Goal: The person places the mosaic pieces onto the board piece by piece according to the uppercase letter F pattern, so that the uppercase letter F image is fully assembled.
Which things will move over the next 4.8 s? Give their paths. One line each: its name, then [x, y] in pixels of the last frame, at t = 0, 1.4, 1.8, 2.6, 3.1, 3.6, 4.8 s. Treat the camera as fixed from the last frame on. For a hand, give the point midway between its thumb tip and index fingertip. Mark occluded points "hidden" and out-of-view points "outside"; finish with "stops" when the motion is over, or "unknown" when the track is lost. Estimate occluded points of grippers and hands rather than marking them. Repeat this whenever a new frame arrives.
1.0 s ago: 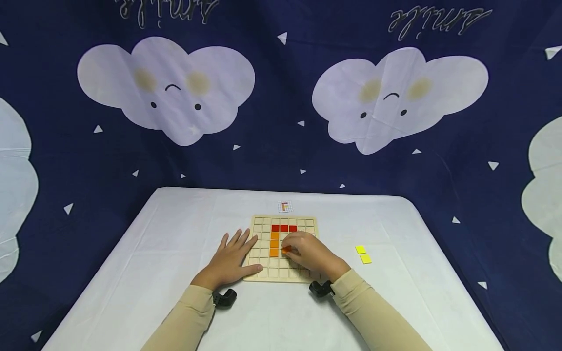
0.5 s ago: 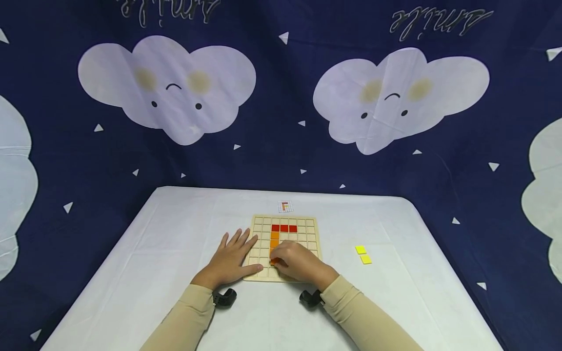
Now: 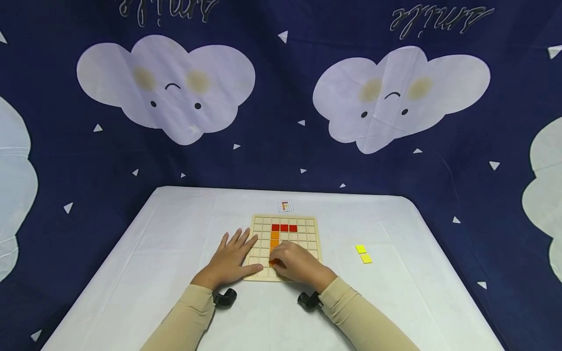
yellow square tile: [361, 249] [361, 249] [361, 250] [318, 243] [290, 247] [283, 245] [284, 244]
right hand: [271, 265] [357, 247] [358, 252] [319, 244] [290, 245] [284, 245] [305, 243]

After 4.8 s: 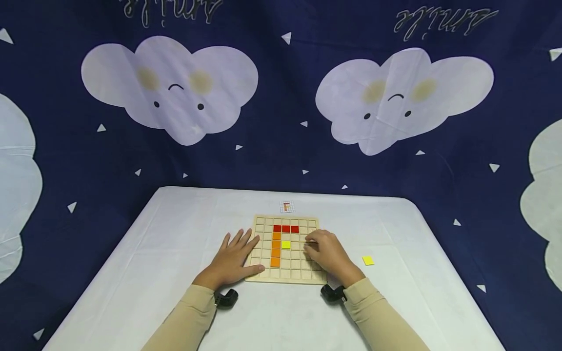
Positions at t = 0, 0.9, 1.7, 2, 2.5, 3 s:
yellow square tile: [368, 260] [368, 260] [315, 246] [299, 245] [294, 245] [294, 245]
right hand: [307, 244] [370, 262] [316, 247] [299, 244] stops

